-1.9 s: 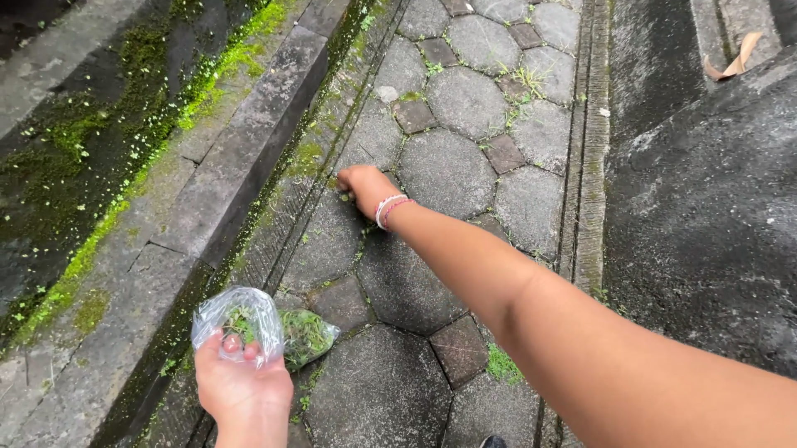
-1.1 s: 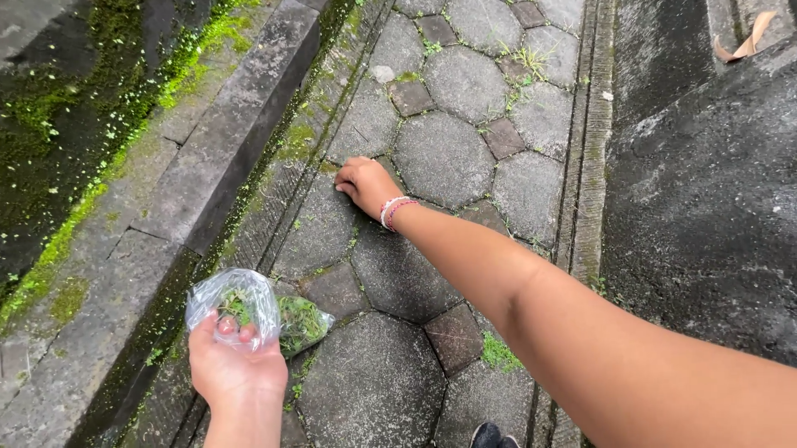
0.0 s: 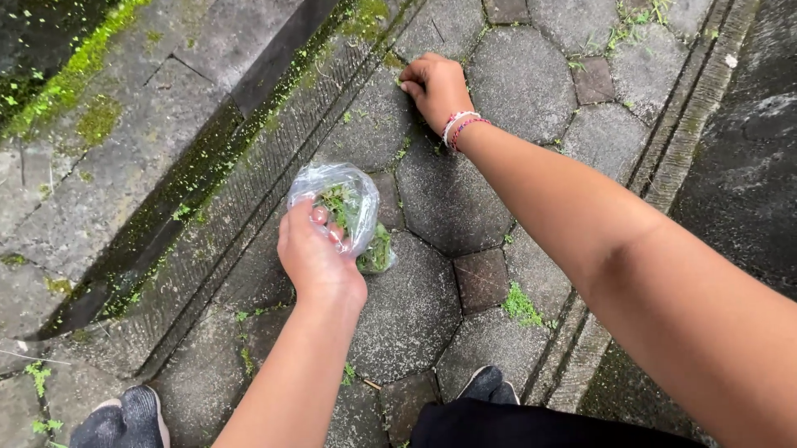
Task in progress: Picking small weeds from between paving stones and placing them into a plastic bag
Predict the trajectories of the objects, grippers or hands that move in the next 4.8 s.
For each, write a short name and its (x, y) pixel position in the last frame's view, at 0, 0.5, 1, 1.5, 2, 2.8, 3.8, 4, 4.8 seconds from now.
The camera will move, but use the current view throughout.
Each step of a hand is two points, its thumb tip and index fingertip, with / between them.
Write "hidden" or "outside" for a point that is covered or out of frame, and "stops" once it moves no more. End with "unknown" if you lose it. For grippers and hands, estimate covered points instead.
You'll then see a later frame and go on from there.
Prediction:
clear plastic bag of weeds: (345, 217) (346, 216) (343, 216) (338, 214) (334, 217) (326, 209) (348, 277) (291, 214) (303, 205)
left hand: (310, 203)/(313, 204) (310, 204)/(311, 205) (309, 204)/(310, 208) (302, 203)/(302, 208) (298, 207)/(298, 208) (289, 192)/(287, 199) (265, 213)/(266, 240) (248, 210)/(251, 236) (233, 214)/(238, 236)
right hand: (407, 83)/(405, 84) (400, 88)/(395, 87) (363, 115)/(360, 112) (366, 115)/(366, 120) (350, 120)/(357, 120) (317, 130)/(321, 132) (197, 223)/(208, 224) (117, 261)/(157, 247) (173, 218)/(207, 222)

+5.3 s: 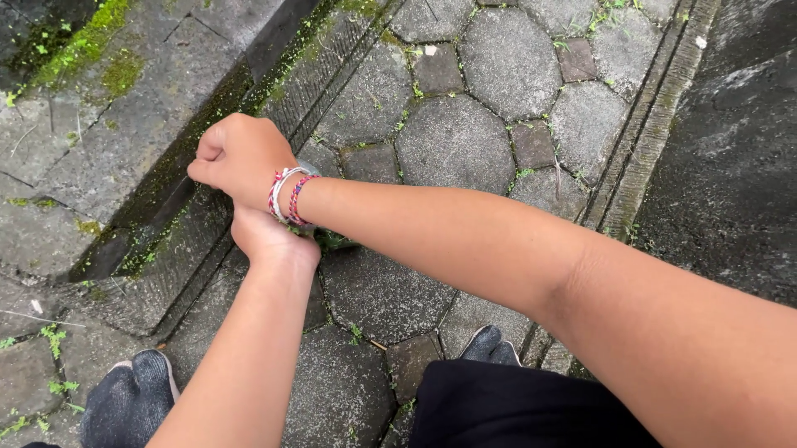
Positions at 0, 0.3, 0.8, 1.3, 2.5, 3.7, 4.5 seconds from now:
clear plastic bag of weeds: (319, 164) (327, 194) (342, 181) (362, 226) (365, 237) stops
left hand: (260, 173)/(264, 190) (279, 168)/(285, 175) (305, 145)/(307, 145) (358, 182)/(365, 180) (366, 193)/(370, 192) (363, 189)/(365, 193) (361, 186)/(366, 193)
right hand: (196, 164)/(206, 173) (276, 131)/(288, 140) (341, 163)/(348, 158) (407, 114)/(407, 109) (420, 94)/(417, 86) (426, 80)/(433, 88) (429, 96)/(424, 102)

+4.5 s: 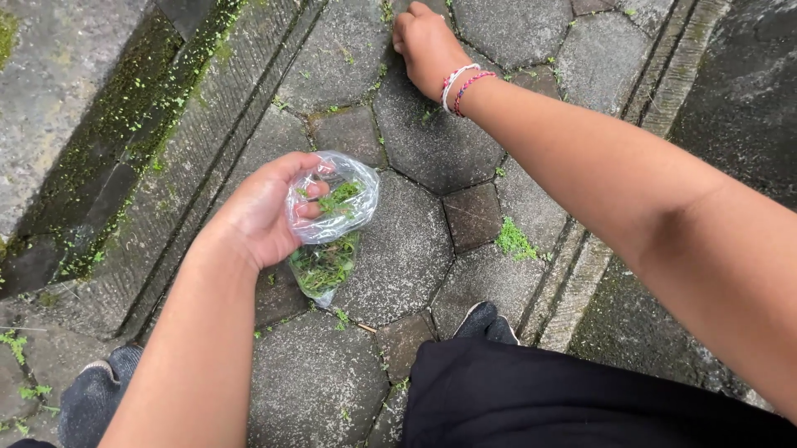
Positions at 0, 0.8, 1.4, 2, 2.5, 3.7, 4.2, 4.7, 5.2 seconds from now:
clear plastic bag of weeds: (330, 218) (327, 201) (327, 126) (333, 133) (332, 135) (339, 88) (392, 82) (442, 103) (518, 100)
left hand: (320, 160)/(328, 167) (317, 148)/(316, 150) (294, 81)/(290, 84) (300, 86)/(302, 89) (296, 89)/(300, 93) (297, 30)/(314, 41) outside/(372, 20) (426, 56)/(435, 70) (523, 81)/(502, 61)
right hand: (406, 40)/(400, 47) (372, 45)/(380, 55) (370, 76)/(378, 66) (508, 80)/(504, 75) (486, 40)/(488, 41) (361, 11)/(358, 15) (389, 53)/(398, 46) (464, 65)/(468, 48) (571, 60)/(569, 48)

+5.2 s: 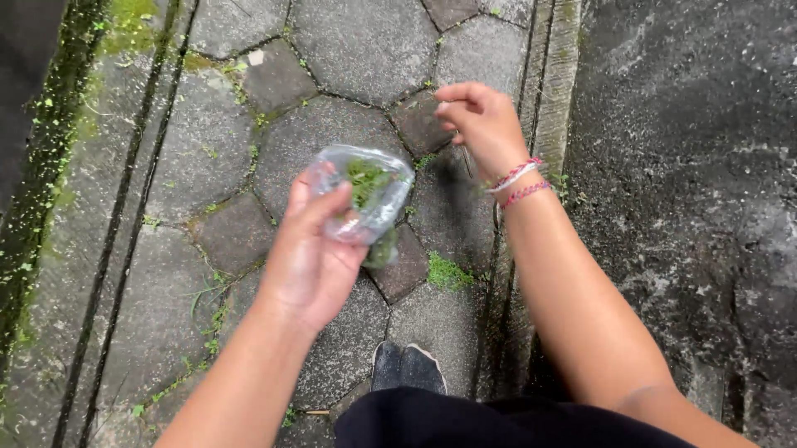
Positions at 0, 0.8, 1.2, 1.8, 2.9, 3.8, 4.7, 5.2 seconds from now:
clear plastic bag of weeds: (364, 199) (412, 262) (413, 276) (410, 281) (395, 267) (371, 235) (395, 268) (398, 270)
left hand: (355, 186)/(338, 162) (409, 271)/(382, 231) (406, 278)/(387, 246) (400, 278)/(386, 250) (383, 265)/(369, 235) (362, 240)/(336, 203) (385, 273)/(365, 236) (387, 275)/(368, 239)
right hand: (437, 109)/(433, 96) (429, 82)/(432, 88) (451, 75)/(454, 91) (443, 92)/(439, 87) (406, 94)/(405, 98) (463, 115)/(456, 101) (463, 119)/(457, 122) (475, 122)/(468, 127)

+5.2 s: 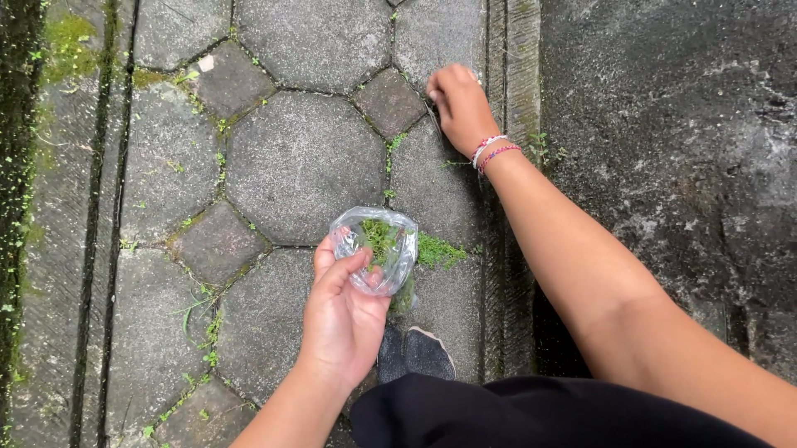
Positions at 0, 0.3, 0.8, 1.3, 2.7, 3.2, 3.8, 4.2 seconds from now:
clear plastic bag of weeds: (377, 253) (381, 256) (380, 266) (377, 264) (289, 215) (338, 217) (399, 265) (395, 265)
left hand: (365, 259)/(343, 226) (370, 261)/(349, 229) (366, 270)/(351, 242) (364, 269)/(347, 241) (275, 217)/(252, 188) (331, 229)/(304, 198) (390, 272)/(372, 238) (387, 271)/(368, 237)
right hand: (441, 92)/(434, 98) (444, 81)/(437, 77) (413, 79)/(399, 73) (406, 71)/(406, 75) (304, 207)/(296, 182) (359, 154)/(359, 146) (463, 105)/(470, 116) (499, 91)/(495, 99)

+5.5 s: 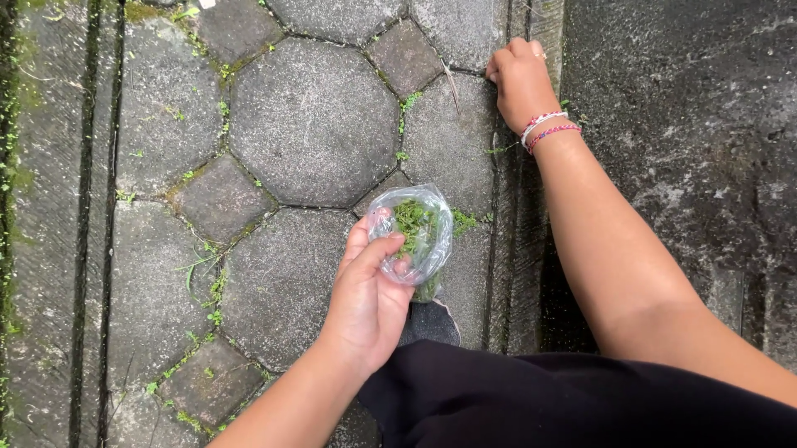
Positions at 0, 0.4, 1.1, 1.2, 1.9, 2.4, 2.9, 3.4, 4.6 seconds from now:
clear plastic bag of weeds: (412, 236) (416, 236) (434, 225) (435, 223) (397, 155) (411, 109) (464, 190) (453, 273) (407, 304)
left hand: (403, 242)/(387, 210) (406, 242)/(389, 213) (425, 227)/(402, 193) (427, 224)/(404, 192) (388, 143)/(372, 116) (403, 117)/(400, 84) (447, 167)/(447, 137) (430, 262)/(425, 239) (387, 291)/(387, 264)
right hand: (503, 70)/(493, 79) (501, 70)/(489, 80) (507, 78)/(493, 80) (511, 85)/(492, 78) (420, 154)/(420, 158) (433, 144)/(425, 128) (494, 164)/(500, 156) (538, 148)/(560, 105) (603, 88)/(596, 72)

